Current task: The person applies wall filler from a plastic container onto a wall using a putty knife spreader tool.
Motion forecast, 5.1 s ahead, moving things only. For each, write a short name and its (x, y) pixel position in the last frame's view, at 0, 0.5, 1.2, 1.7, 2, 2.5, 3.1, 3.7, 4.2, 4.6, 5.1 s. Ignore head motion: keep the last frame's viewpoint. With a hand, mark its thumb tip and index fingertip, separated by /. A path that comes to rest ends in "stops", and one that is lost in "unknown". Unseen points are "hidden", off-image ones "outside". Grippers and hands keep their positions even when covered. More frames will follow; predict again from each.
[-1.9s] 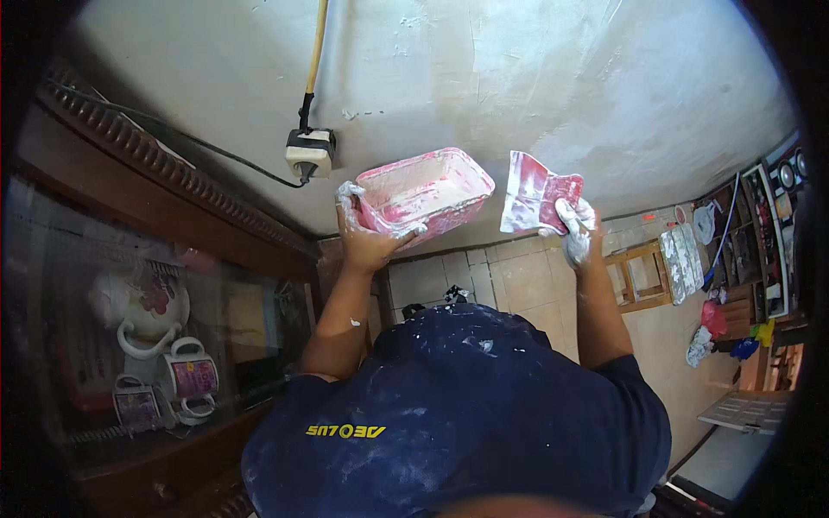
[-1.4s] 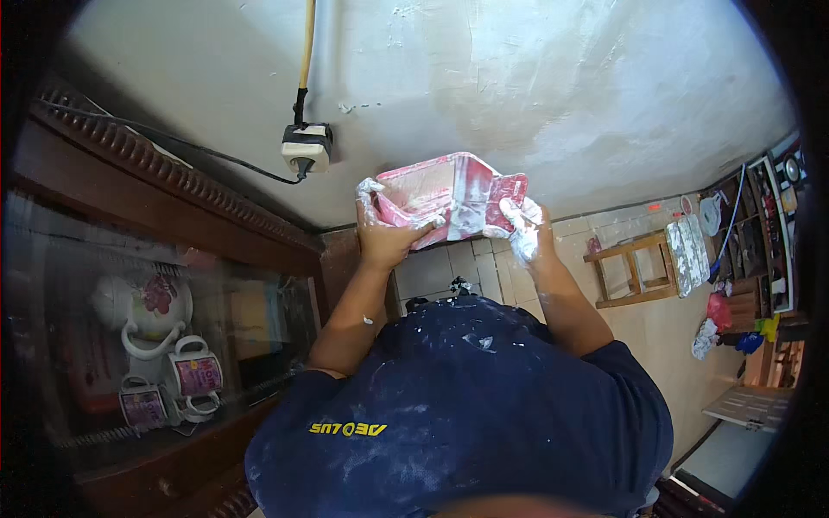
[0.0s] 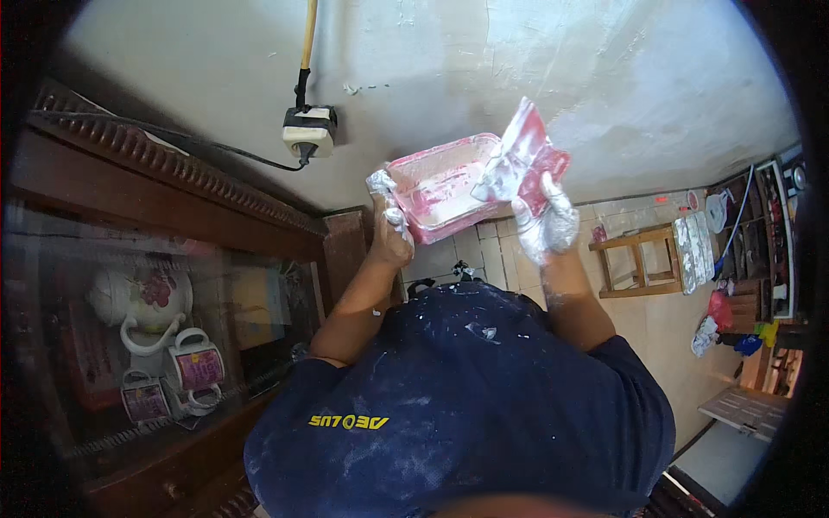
pink plastic filler container: (446, 186) (448, 196) (474, 216) (472, 205) (453, 185) (463, 185) (470, 199) (490, 204) (472, 192) (475, 176) (482, 173)
red putty spreader: (525, 162) (493, 247) (532, 231) (509, 240) (549, 180) outside outside (558, 18) (607, 101) (580, 143) (567, 152)
left hand: (398, 203)/(391, 162) (448, 238)/(402, 169) (467, 252)/(453, 212) (482, 247)/(434, 181) (472, 230)/(394, 165) (470, 242)/(394, 166) (473, 243)/(401, 173) (489, 246)/(431, 177) (474, 232)/(403, 171) (484, 218)/(412, 148) (491, 215)/(427, 147)
right hand: (549, 175)/(536, 158) (541, 273)/(515, 254) (538, 215)/(554, 214) (511, 230)/(494, 222) (572, 171)/(546, 160) (605, 71)/(610, 44) (582, 70)/(587, 58) (568, 68)/(566, 59) (626, 126)/(607, 113) (603, 171)/(577, 148) (591, 168)/(571, 151)

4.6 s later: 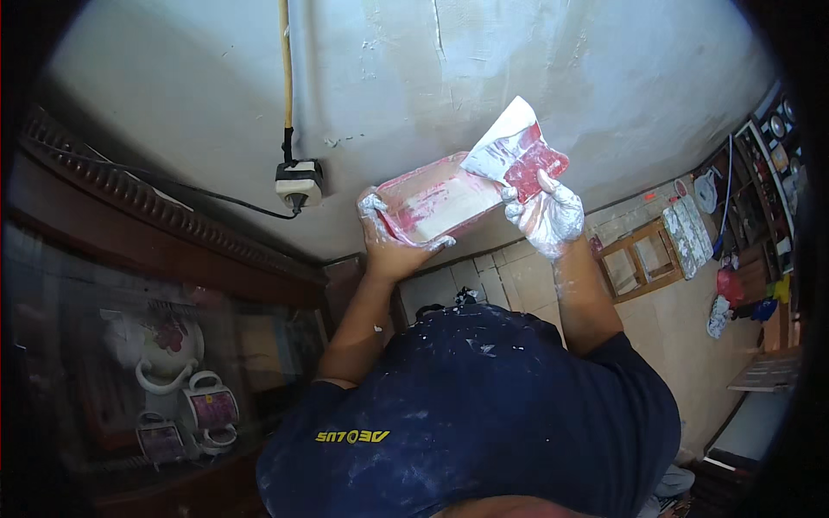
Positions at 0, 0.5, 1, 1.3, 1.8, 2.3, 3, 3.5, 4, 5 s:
pink plastic filler container: (437, 202) (444, 199) (447, 196) (451, 197) (449, 209) (425, 223) (433, 217) (421, 221) (418, 232) (414, 238)
red putty spreader: (517, 152) (516, 164) (525, 74) (521, 50) (528, 20) (545, 34) (504, 27) outside (484, 43) (488, 122)
left hand: (451, 237)/(381, 188) (458, 235)/(394, 186) (456, 233)/(392, 187) (461, 234)/(392, 188) (460, 246)/(390, 201) (436, 259)/(374, 217) (445, 253)/(384, 212) (433, 258)/(368, 216) (429, 269)/(369, 227) (428, 274)/(370, 236)
right hand: (542, 170)/(516, 157) (541, 173)/(519, 162) (535, 91)/(525, 74) (532, 54)/(544, 50) (537, 30)/(549, 33) (553, 41)/(547, 41) (511, 47)/(523, 41) outside (508, 60)/(511, 49) (499, 131)/(500, 125)

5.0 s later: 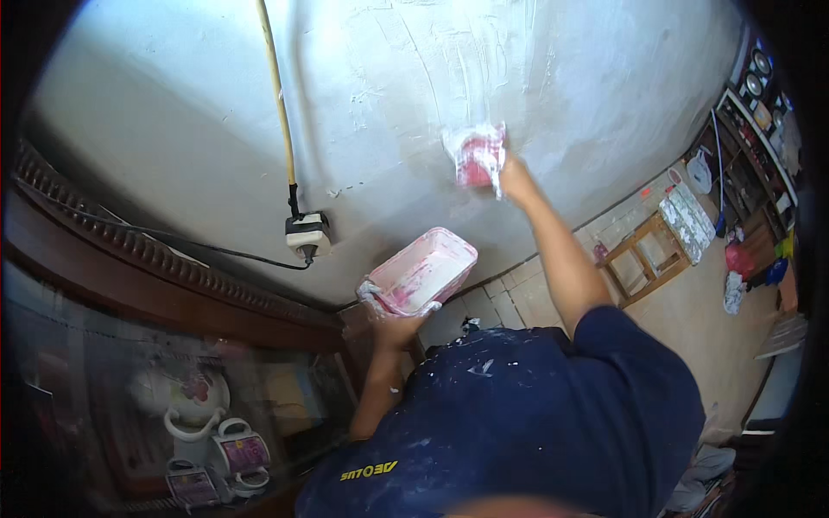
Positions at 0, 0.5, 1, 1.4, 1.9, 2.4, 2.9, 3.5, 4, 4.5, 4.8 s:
pink plastic filler container: (421, 273) (425, 269) (417, 279) (442, 248) (521, 210) (557, 178) (551, 187) (529, 188) (588, 184) (616, 221) (629, 251)
red putty spreader: (475, 153) (456, 38) (481, 219) (529, 211) (536, 237) (598, 198) (585, 188) (584, 174) (629, 184) (655, 221) (674, 237)
left hand: (438, 305)/(380, 276) (441, 299)/(377, 272) (432, 307)/(372, 281) (457, 280)/(401, 245) (528, 238)/(490, 201) (569, 210)/(534, 172) (566, 219)/(526, 181) (547, 223)/(496, 184) (593, 216)/(562, 171) (618, 252)/(589, 203) (631, 282)/(602, 235)
right hand: (486, 161)/(487, 154) (484, 47)/(478, 53) (491, 220)/(489, 236) (528, 213)/(533, 235) (547, 230)/(544, 247) (606, 193)/(597, 196) (594, 192)/(586, 183) (597, 180)/(600, 171) (637, 192)/(643, 179) (672, 222)/(661, 214) (685, 250)/(683, 238)

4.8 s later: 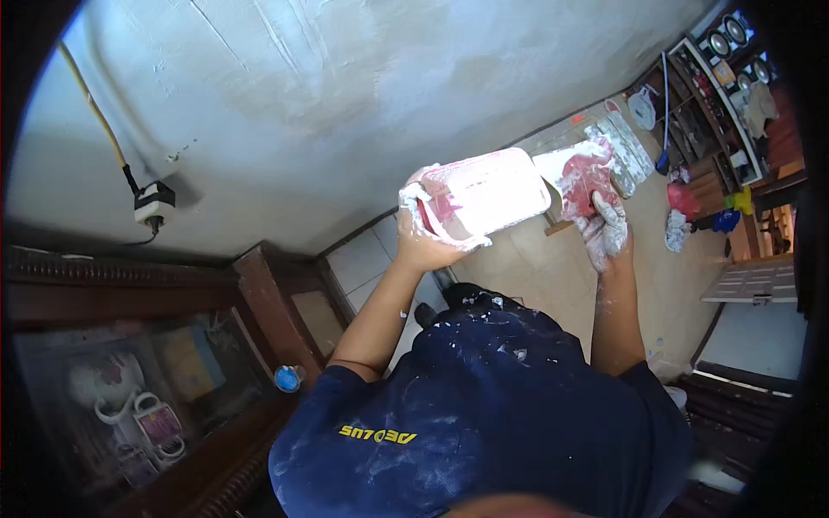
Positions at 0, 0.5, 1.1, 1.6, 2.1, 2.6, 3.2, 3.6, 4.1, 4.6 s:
pink plastic filler container: (482, 196) (581, 180) (655, 121) (687, 103) (673, 79) (688, 77) (713, 90) (728, 102) (719, 108) (725, 127)
red putty spreader: (579, 176) (669, 156) (719, 146) (710, 104) (687, 75) (715, 88) (714, 90) (726, 102) (723, 103) (729, 123)
left hand: (489, 240)/(432, 172) (580, 212)/(549, 159) (659, 148)/(640, 108) (693, 124)/(677, 92) (680, 96)/(665, 68) (693, 91)/(680, 67) (717, 103)/(710, 84) (731, 114)/(725, 96) (724, 127)/(715, 103) (728, 147)/(722, 121)
right hand: (595, 196)/(594, 179) (670, 166)/(671, 160) (721, 156)/(720, 156) (713, 113)/(714, 111) (690, 83)/(691, 80) (715, 94)/(713, 91) (719, 97)/(718, 96) (730, 106)/(729, 106) (727, 109)/(726, 101) (732, 124)/(730, 117)

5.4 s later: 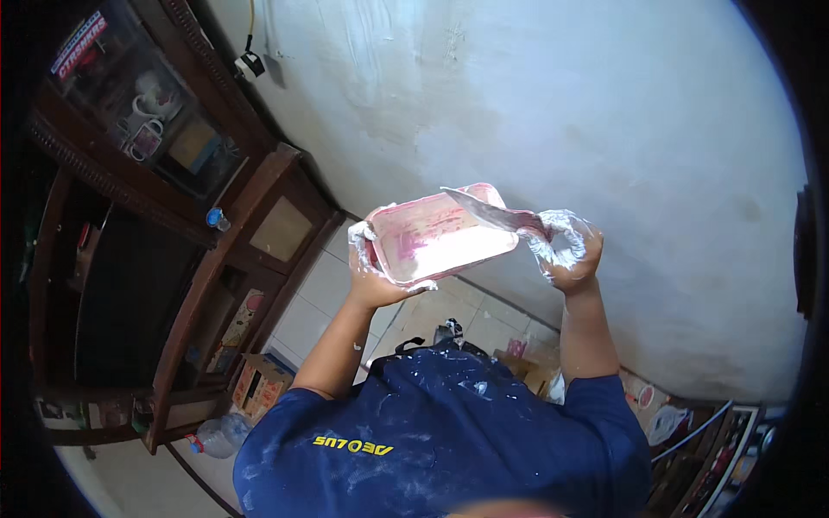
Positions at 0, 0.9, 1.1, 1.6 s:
pink plastic filler container: (440, 234) (337, 140) (325, 133) (311, 127)
red putty spreader: (496, 214) (364, 108) (350, 119) (340, 110)
left hand: (437, 288)/(389, 211) (332, 174)/(312, 121) (318, 169)/(299, 115) (301, 162)/(286, 113)
right hand: (528, 233)/(539, 223) (382, 121)/(389, 117) (371, 125)/(374, 115) (357, 123)/(365, 106)

